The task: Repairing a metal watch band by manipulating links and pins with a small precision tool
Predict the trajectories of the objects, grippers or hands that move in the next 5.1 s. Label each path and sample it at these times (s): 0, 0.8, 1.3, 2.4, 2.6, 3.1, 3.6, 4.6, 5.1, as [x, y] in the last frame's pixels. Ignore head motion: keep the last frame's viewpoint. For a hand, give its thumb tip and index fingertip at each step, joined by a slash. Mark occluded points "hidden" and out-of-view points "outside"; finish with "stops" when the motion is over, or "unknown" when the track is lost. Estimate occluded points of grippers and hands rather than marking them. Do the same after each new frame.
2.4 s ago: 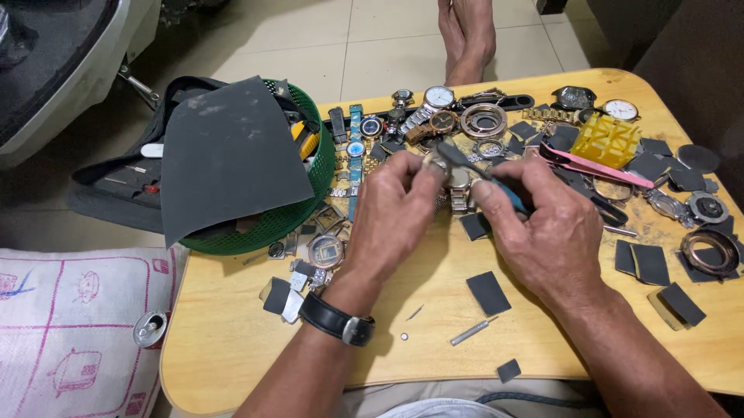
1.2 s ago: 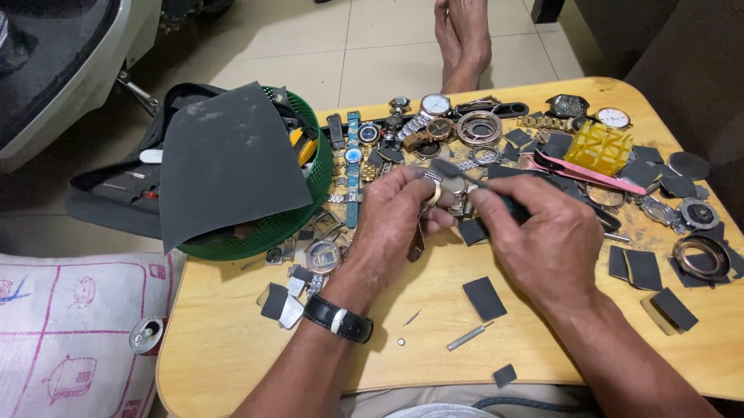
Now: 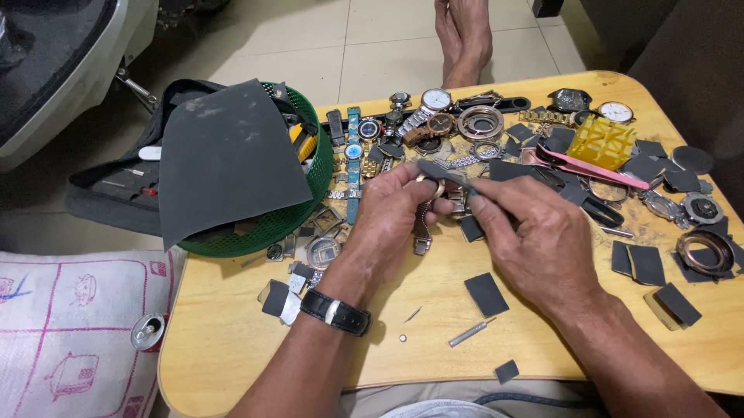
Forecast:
teal-handled toothbrush: [467, 185] [474, 184] [477, 184] [470, 186] [466, 190] [465, 196] [465, 196] [476, 186] [488, 177]
gold watch case with silver link band: [430, 188] [427, 182] [425, 177] [434, 180] [421, 171] [419, 166] [426, 168] [426, 169] [445, 169]
left hand: [433, 184]/[445, 175] [425, 180]/[438, 165] [425, 184]/[437, 158] [430, 194]/[443, 166] [415, 185]/[416, 149] [392, 151]/[404, 151] [385, 144]/[417, 145] [405, 153]/[438, 163] [416, 146]/[453, 161]
right hand: [482, 203]/[474, 183] [486, 200]/[482, 180] [494, 201]/[491, 185] [485, 197]/[479, 186] [485, 206]/[481, 191] [482, 213]/[479, 195] [480, 210]/[476, 196] [490, 199]/[485, 183] [500, 190]/[495, 175]

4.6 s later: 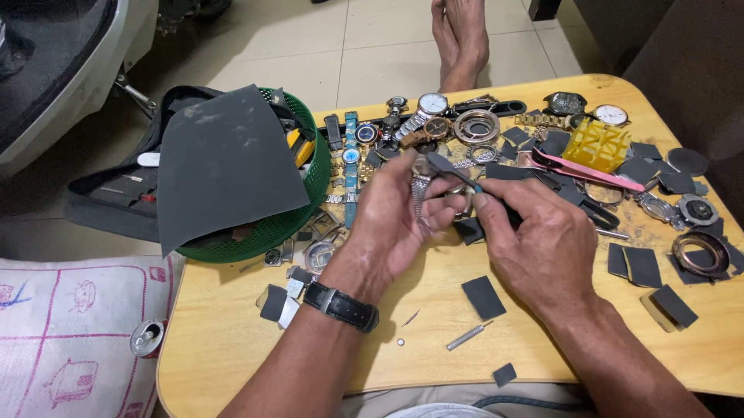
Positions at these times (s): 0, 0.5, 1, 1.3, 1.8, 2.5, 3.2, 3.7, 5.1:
teal-handled toothbrush: [474, 186] [485, 177] [557, 156] [563, 154] hidden hidden [521, 159] stops
gold watch case with silver link band: [423, 168] [441, 168] [509, 139] [487, 154] stops
small dark sandpaper square: [468, 230] [468, 230] [468, 230] [468, 230] [468, 230] [468, 230] [466, 239] [469, 214] [501, 182]
left hand: [404, 154]/[437, 163] [415, 147]/[452, 162] [490, 139]/[498, 119] [473, 147]/[479, 130] [465, 198]/[455, 192] [465, 184]/[467, 181] [425, 175]/[423, 175] [422, 186]/[429, 186] [471, 231]/[470, 221]
right hand: [489, 199]/[483, 183] [498, 190]/[493, 175] [568, 181]/[574, 166] [584, 187]/[580, 160] [497, 158]/[490, 152] [481, 179]/[480, 188] [467, 237]/[482, 221] [479, 212]/[489, 190] [507, 197]/[522, 167]

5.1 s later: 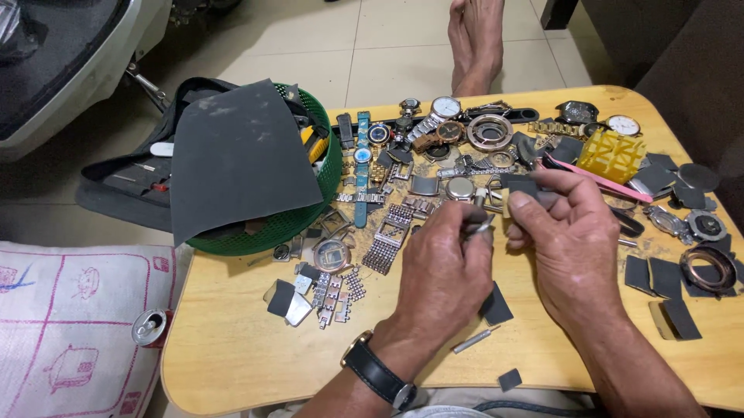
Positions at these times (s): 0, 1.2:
left hand: [482, 235]/[482, 225] [480, 235]/[472, 188]
right hand: [519, 203]/[535, 174] [488, 214]/[494, 192]

